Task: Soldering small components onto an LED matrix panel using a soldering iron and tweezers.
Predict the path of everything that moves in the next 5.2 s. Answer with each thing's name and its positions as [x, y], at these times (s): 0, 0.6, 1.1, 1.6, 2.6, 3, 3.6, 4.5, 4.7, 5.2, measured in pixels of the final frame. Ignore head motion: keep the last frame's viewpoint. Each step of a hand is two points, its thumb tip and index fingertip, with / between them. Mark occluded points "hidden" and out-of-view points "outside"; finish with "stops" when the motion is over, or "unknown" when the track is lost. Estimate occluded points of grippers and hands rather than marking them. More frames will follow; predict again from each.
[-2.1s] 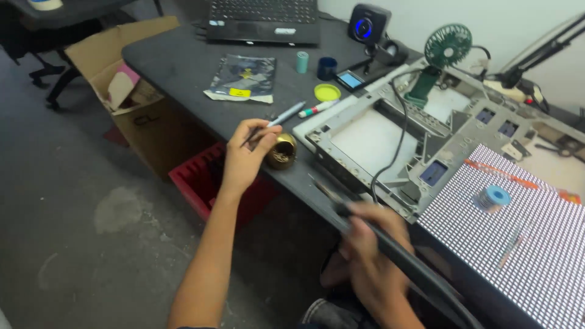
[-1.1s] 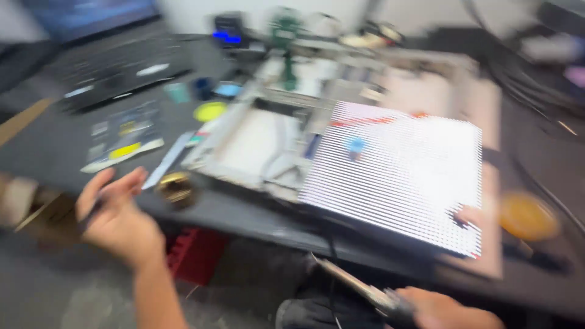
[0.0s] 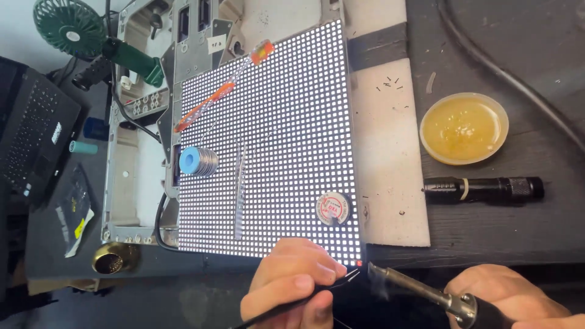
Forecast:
soldering iron with black handle: [464, 309] [461, 302] [459, 300] [458, 299] [456, 301] [454, 303] [454, 302] [457, 298] stops
black tweezers: [294, 302] [330, 287] [338, 276] [341, 272] stops
left hand: [319, 297]/[303, 287] [341, 282]/[323, 282] [340, 275]/[326, 276] [341, 275]/[328, 275] [342, 273]/[331, 270] [343, 274]/[329, 271] [343, 273]/[328, 270] stops
right hand: outside [472, 319]/[449, 307] [466, 324]/[450, 310] [466, 326]/[455, 315] [454, 318]/[446, 312] [453, 320]/[440, 300] [455, 319]/[441, 303] [461, 320]/[458, 314] stops

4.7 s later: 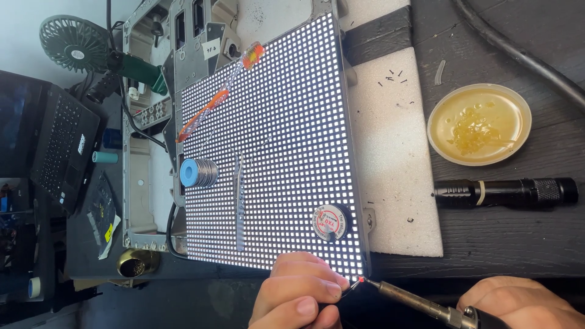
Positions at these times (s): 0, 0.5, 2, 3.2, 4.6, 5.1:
black tweezers: [323, 306] [322, 305] [323, 305] [320, 305] [256, 325] [245, 322]
left hand: [324, 308]/[309, 306] [324, 307]/[309, 305] [325, 307]/[310, 305] [323, 308]/[307, 305] [296, 318]/[283, 301] [285, 311]/[272, 299]

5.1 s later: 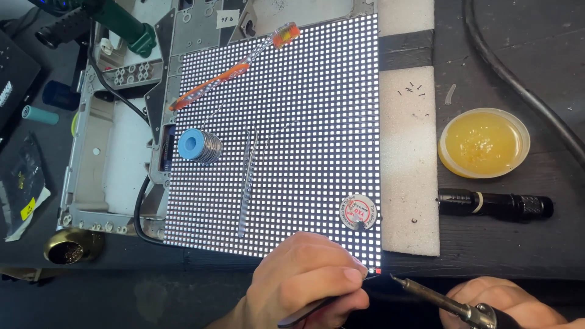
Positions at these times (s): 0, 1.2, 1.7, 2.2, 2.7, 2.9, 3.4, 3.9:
black tweezers: [316, 305] [311, 311] [317, 313] [319, 316] [319, 317] [317, 318] [305, 314] [308, 318]
left hand: [362, 294]/[353, 280] [354, 297]/[347, 278] [354, 298]/[350, 281] [354, 299]/[350, 282] [355, 296]/[351, 282] [352, 299]/[348, 282] [343, 291]/[336, 281] [339, 291]/[336, 287]
right hand: outside outside outside outside outside outside [442, 312]/[465, 324] [447, 322]/outside

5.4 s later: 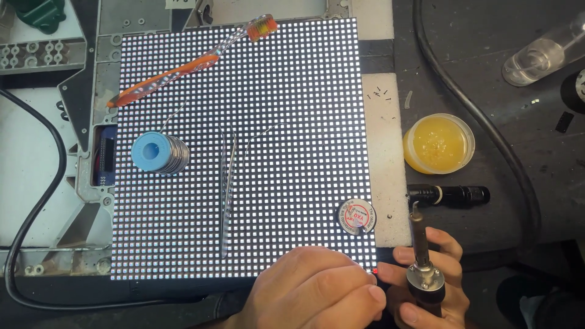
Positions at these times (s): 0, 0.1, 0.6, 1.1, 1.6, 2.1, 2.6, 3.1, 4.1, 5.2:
left hand: [373, 289]/[372, 296] [375, 290]/[373, 295] [378, 291]/[376, 296] [377, 291]/[377, 296] [378, 291]/[371, 294] [377, 292]/[374, 291] [382, 295]/[372, 294] stops
right hand: [409, 310]/[404, 310] [409, 310]/[406, 310] [413, 309]/[406, 309] [414, 311]/[407, 309] [415, 314]/[407, 309] [407, 296]/[413, 307] [427, 319]/[419, 308] [423, 323]/[414, 307] [419, 321]/[411, 308] [417, 314]/[410, 310]

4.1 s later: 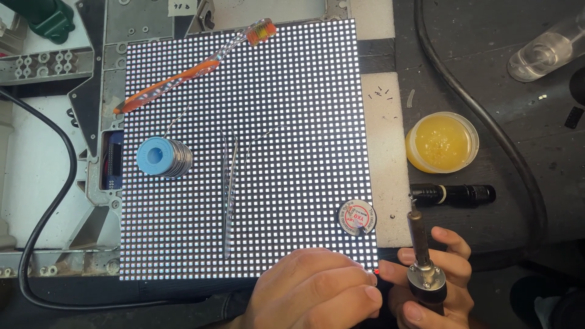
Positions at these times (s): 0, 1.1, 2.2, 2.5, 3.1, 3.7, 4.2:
soldering iron with black handle: [426, 277] [426, 280] [425, 281] [426, 279] [426, 277] [458, 271] [485, 280]
left hand: [375, 297]/[371, 295] [374, 300]/[372, 297] [375, 302]/[374, 299] [377, 305]/[373, 297] [379, 302]/[373, 298] [370, 298]/[365, 296] [365, 305]/[357, 293]
right hand: [417, 323]/[409, 309] [415, 315]/[408, 312] [407, 299]/[410, 314] [406, 292]/[413, 314] [420, 319]/[413, 312] [450, 326]/[438, 306] [420, 297]/[420, 291]

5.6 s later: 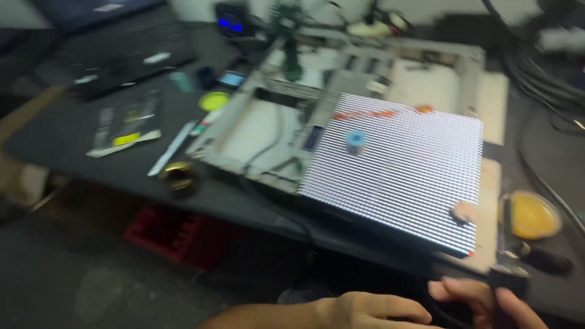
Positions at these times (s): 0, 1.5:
soldering iron with black handle: [507, 277] [187, 30]

